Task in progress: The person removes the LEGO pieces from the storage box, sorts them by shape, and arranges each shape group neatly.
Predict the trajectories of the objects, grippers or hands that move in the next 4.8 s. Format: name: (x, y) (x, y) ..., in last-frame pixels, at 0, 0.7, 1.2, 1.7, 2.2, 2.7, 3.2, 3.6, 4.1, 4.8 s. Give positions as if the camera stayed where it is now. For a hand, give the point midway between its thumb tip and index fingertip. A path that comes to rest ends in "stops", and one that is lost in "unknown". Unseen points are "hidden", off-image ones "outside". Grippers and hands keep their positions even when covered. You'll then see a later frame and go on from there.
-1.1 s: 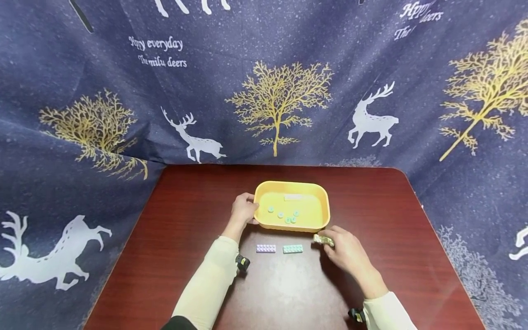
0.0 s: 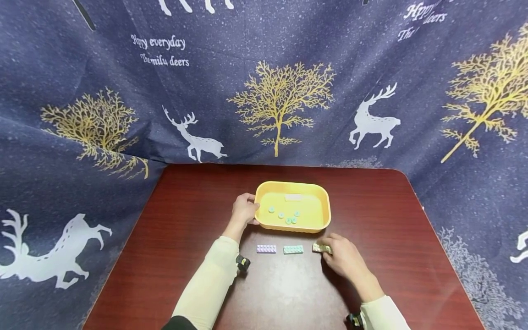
right hand: (321, 250) (320, 252) (320, 244) (318, 235) (312, 227) (302, 218) (299, 211) (297, 207) (296, 203) (292, 201)

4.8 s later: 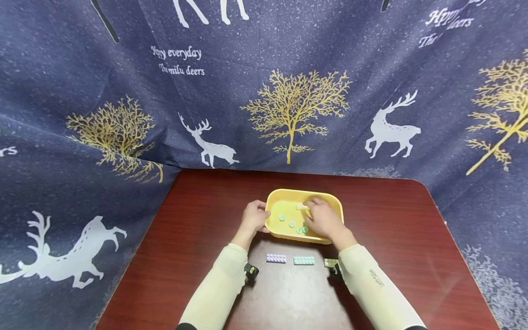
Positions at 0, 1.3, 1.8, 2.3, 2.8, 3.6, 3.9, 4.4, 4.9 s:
cream rectangular LEGO brick: (304, 207) (307, 216) (307, 216) (310, 214) (313, 212) (316, 210) (318, 212) (323, 217) (330, 222)
right hand: (303, 209) (306, 217) (307, 215) (308, 214) (311, 213) (315, 209) (315, 212) (314, 219) (327, 224)

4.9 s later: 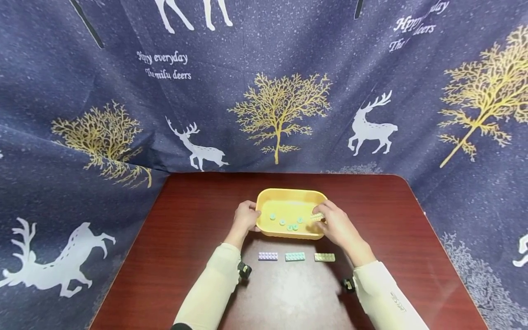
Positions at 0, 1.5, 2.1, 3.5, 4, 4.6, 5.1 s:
cream rectangular LEGO brick: (318, 217) (344, 228) (349, 241) (351, 256) stops
right hand: (314, 219) (340, 229) (343, 240) (348, 259) stops

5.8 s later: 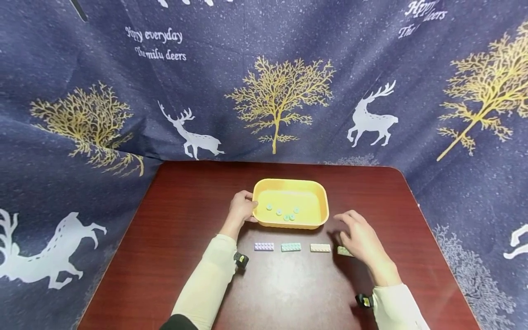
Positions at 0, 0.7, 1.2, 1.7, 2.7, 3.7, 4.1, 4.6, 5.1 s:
right hand: (339, 225) (314, 211) (305, 209) (298, 209) (294, 211) stops

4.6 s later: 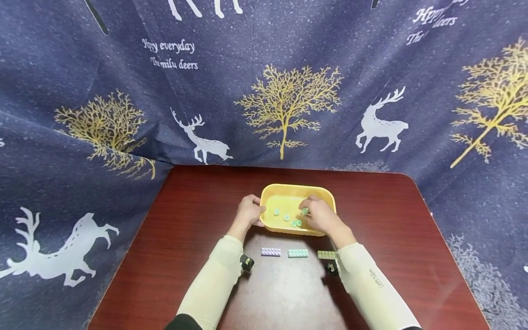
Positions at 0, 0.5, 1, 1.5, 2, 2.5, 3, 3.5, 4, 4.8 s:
round mint-green LEGO piece: (305, 211) (303, 215) (299, 218) (294, 226) (290, 233) (285, 247) (279, 257) (276, 265) (275, 267) (274, 269)
right hand: (300, 214) (300, 218) (295, 220) (291, 232) (285, 236) (278, 250) (273, 261) (271, 270) (269, 273) (269, 275)

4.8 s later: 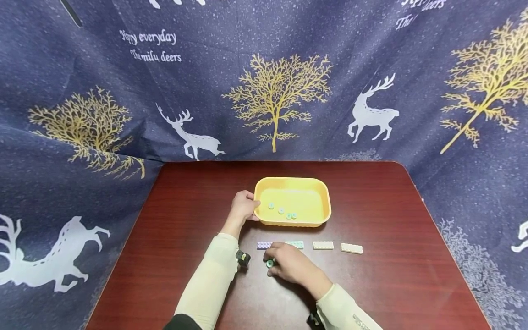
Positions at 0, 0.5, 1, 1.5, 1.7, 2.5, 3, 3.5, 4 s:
right hand: (264, 269) (266, 261) (280, 228) (292, 215) (291, 213) (288, 212) (292, 215) (292, 218) (294, 213)

